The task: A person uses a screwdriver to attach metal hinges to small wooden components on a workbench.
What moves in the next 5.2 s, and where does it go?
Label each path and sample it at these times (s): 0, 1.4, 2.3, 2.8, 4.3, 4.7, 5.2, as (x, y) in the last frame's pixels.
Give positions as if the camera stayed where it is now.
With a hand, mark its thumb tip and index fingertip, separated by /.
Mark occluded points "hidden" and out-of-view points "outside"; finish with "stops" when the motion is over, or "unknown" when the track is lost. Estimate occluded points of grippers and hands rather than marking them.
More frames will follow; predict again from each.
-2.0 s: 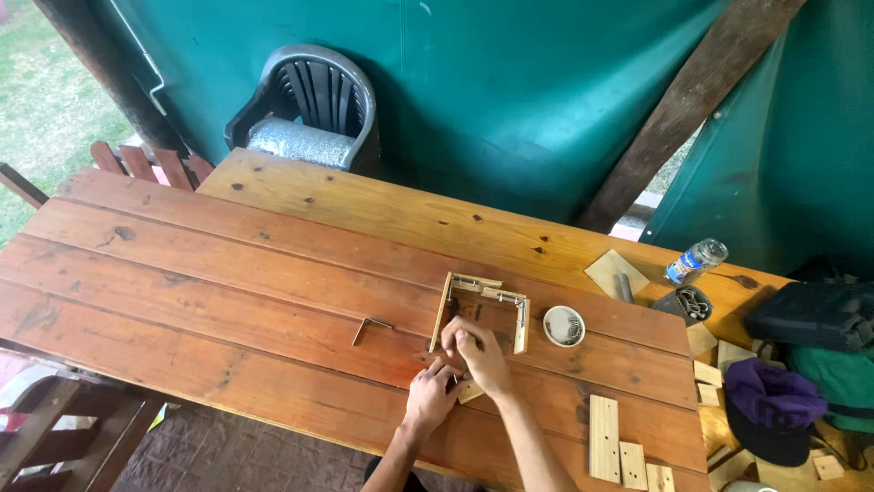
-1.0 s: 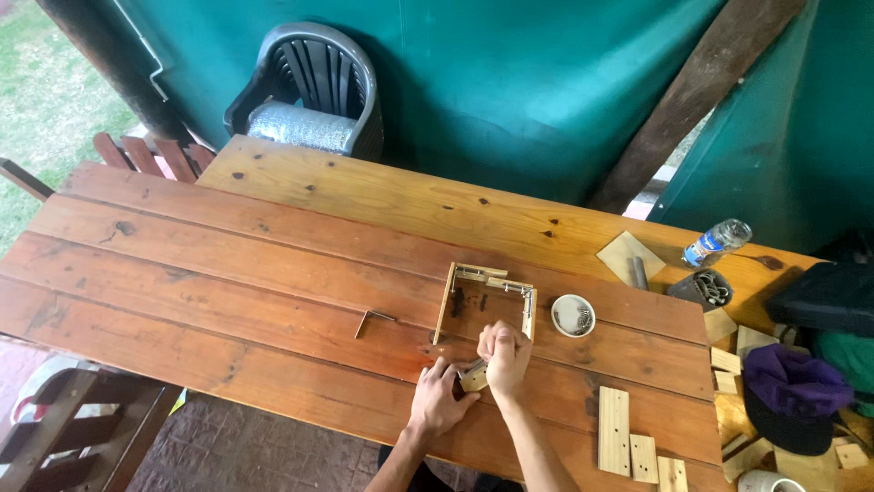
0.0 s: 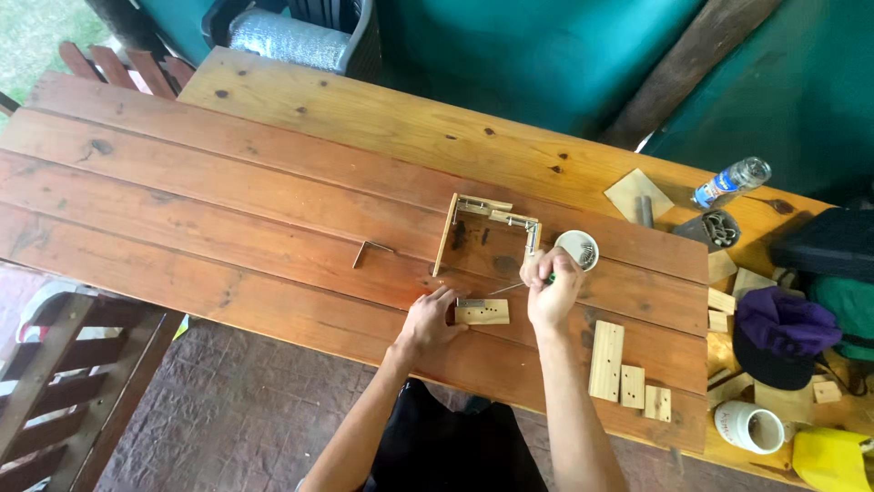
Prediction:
screwdriver with black and green handle: (527, 283) (504, 284) (567, 334) (539, 360) (511, 328) (536, 299) (518, 289)
left hand: (468, 329)/(459, 302) (468, 327)/(460, 302) (488, 301)/(490, 302) (485, 307)/(479, 295) (478, 313)/(481, 292) (484, 303)/(481, 313) (482, 303)/(484, 311)
right hand: (553, 255)/(544, 277) (520, 257)/(515, 280) (562, 362)/(551, 348) (535, 365)/(529, 341) (509, 337)/(510, 320) (528, 307)/(530, 297) (516, 291)/(531, 269)

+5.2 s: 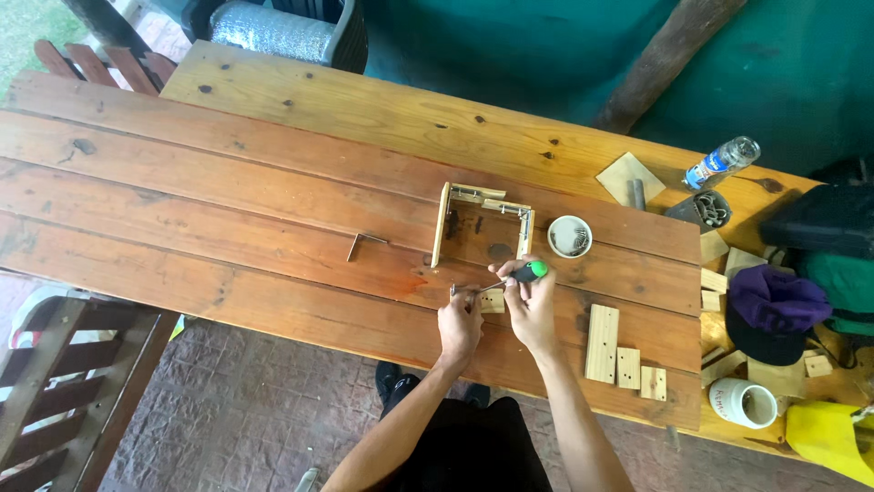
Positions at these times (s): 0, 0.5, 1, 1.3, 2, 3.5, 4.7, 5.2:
screwdriver with black and green handle: (511, 279) (515, 277) (505, 281) (491, 279) (503, 278) (478, 284) (490, 288) (546, 287)
left hand: (476, 294)/(479, 301) (476, 295)/(478, 306) (479, 296)/(480, 304) (485, 293)/(481, 305) (481, 293)/(486, 290) (482, 294)/(487, 291) (483, 296)/(487, 289) (483, 314)/(478, 285)
right hand: (510, 281)/(524, 258) (514, 277)/(532, 254) (506, 288)/(508, 263) (494, 290)/(509, 293) (506, 279)/(528, 287) (507, 291)/(507, 298) (513, 300)/(513, 297) (537, 313)/(534, 323)

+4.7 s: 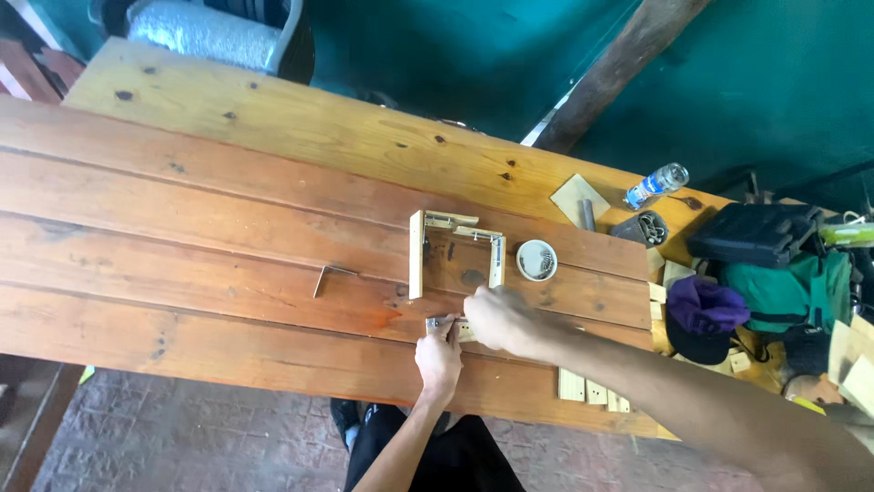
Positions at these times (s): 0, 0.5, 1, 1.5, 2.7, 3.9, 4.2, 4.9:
screwdriver with black and green handle: (464, 318) (528, 322) (520, 419) (489, 352) (459, 350) (588, 330) (575, 319) (496, 309)
left hand: (453, 324)/(456, 316) (456, 344)/(449, 314) (429, 348)/(418, 324) (429, 328)/(420, 325) (424, 330)/(421, 323) (435, 320)/(438, 320) stops
right hand: (488, 330)/(487, 327) (522, 350)/(516, 358) (522, 402)/(501, 381) (490, 365)/(480, 368) (457, 361)/(450, 386) (555, 311)/(559, 300) (539, 307)/(552, 283) (489, 297)/(492, 306)

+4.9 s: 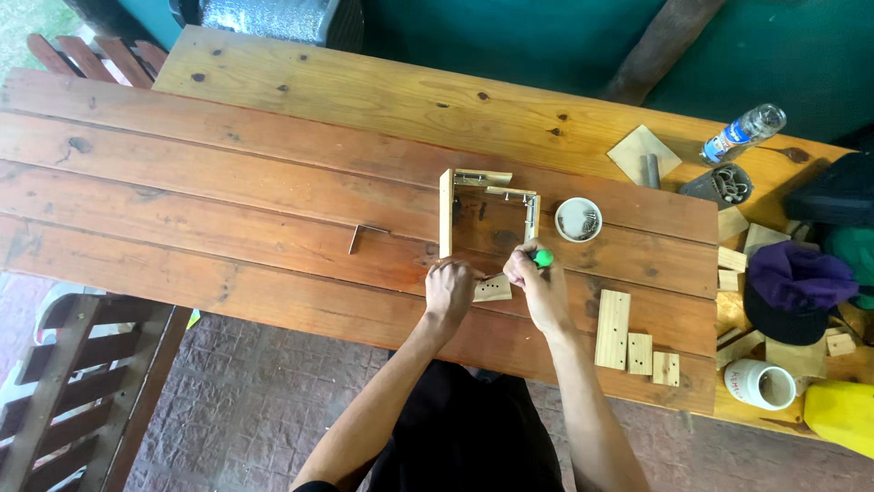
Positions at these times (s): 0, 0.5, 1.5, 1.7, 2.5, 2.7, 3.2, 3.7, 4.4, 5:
screwdriver with black and green handle: (519, 267) (520, 261) (524, 258) (522, 259) (503, 256) (498, 258) (510, 267) (484, 269) (547, 262) (607, 343)
right hand: (513, 254)/(515, 263) (539, 239)/(522, 246) (553, 234)/(530, 238) (553, 236)/(530, 236) (494, 240)/(501, 263) (486, 257)/(499, 275) (511, 244)/(505, 268) (464, 264)/(471, 286) (544, 245)/(536, 255) (616, 376)/(609, 356)

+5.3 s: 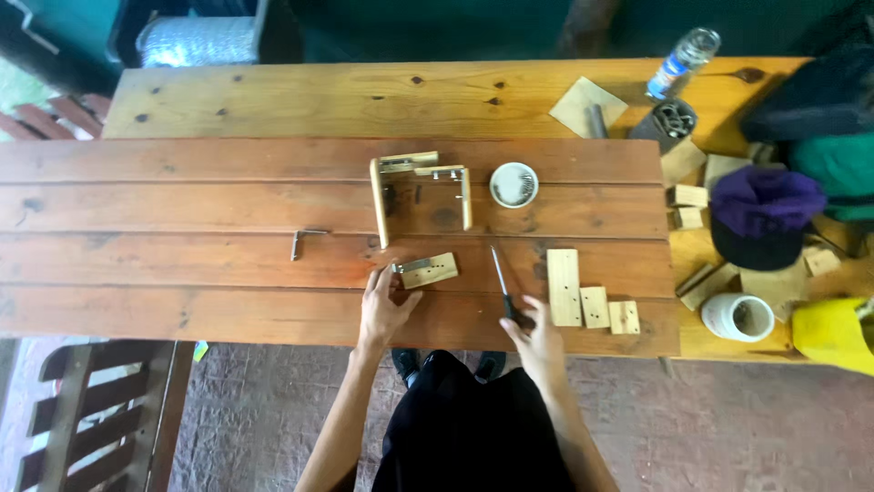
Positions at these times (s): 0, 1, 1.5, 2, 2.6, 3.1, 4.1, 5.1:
screwdriver with black and green handle: (505, 291) (503, 270) stops
small wooden block with metal bracket: (429, 271) (425, 272) (426, 275) (422, 271) (418, 264) (419, 266) (390, 289) (375, 296)
long wooden plank with holes: (564, 287) (564, 287) (564, 287) (564, 287) (564, 287) (564, 286) (445, 278) (440, 270)
left hand: (414, 291)/(395, 265) (408, 291)/(396, 256) (404, 294)/(397, 261) (406, 296)/(399, 263) (413, 275)/(407, 253) (421, 277)/(412, 250) (400, 308)/(390, 272) (389, 256)/(398, 286)
right hand: (505, 321)/(527, 299) (449, 297)/(457, 278) (441, 288)/(450, 268) (451, 297)/(461, 273) (471, 314)/(476, 294) (543, 276)/(578, 267) (468, 292)/(487, 250) (463, 269)/(463, 272)

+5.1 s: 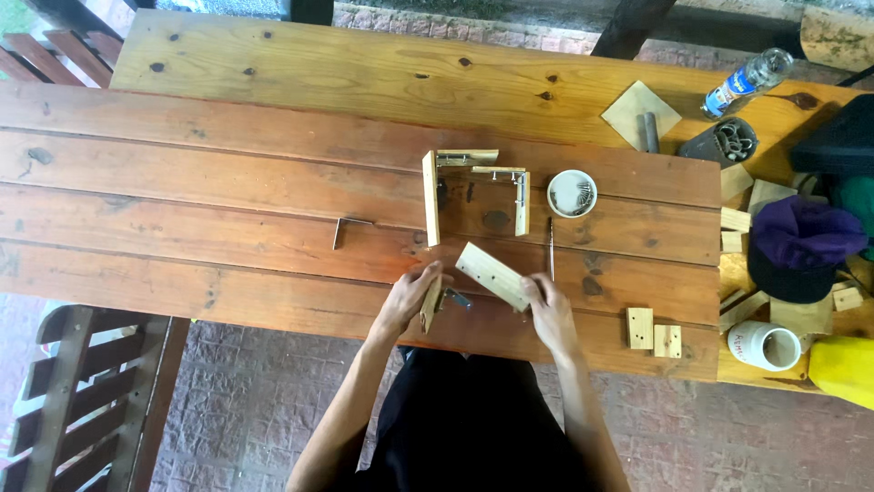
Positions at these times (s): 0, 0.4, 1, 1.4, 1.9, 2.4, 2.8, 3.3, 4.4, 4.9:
small wooden block with metal bracket: (433, 301) (436, 293) (440, 267) (445, 265) (448, 271) (447, 271) (447, 274) stops
left hand: (454, 262)/(454, 292) (441, 261)/(446, 275) (428, 270)/(439, 256) (450, 289)/(451, 246) (456, 290)/(457, 250) (457, 284)/(460, 249) (453, 290)/(455, 254) (451, 290)/(457, 256) (459, 289)/(458, 262) (446, 285)/(449, 264)
right hand: (521, 280)/(516, 281) (481, 295)/(487, 273) (474, 284)/(472, 282) (475, 283)/(477, 286) (477, 286)/(480, 286) (475, 284)/(479, 280) (477, 288)/(480, 284) (479, 291)/(481, 283) (589, 190)/(585, 187) (520, 243)/(522, 247)

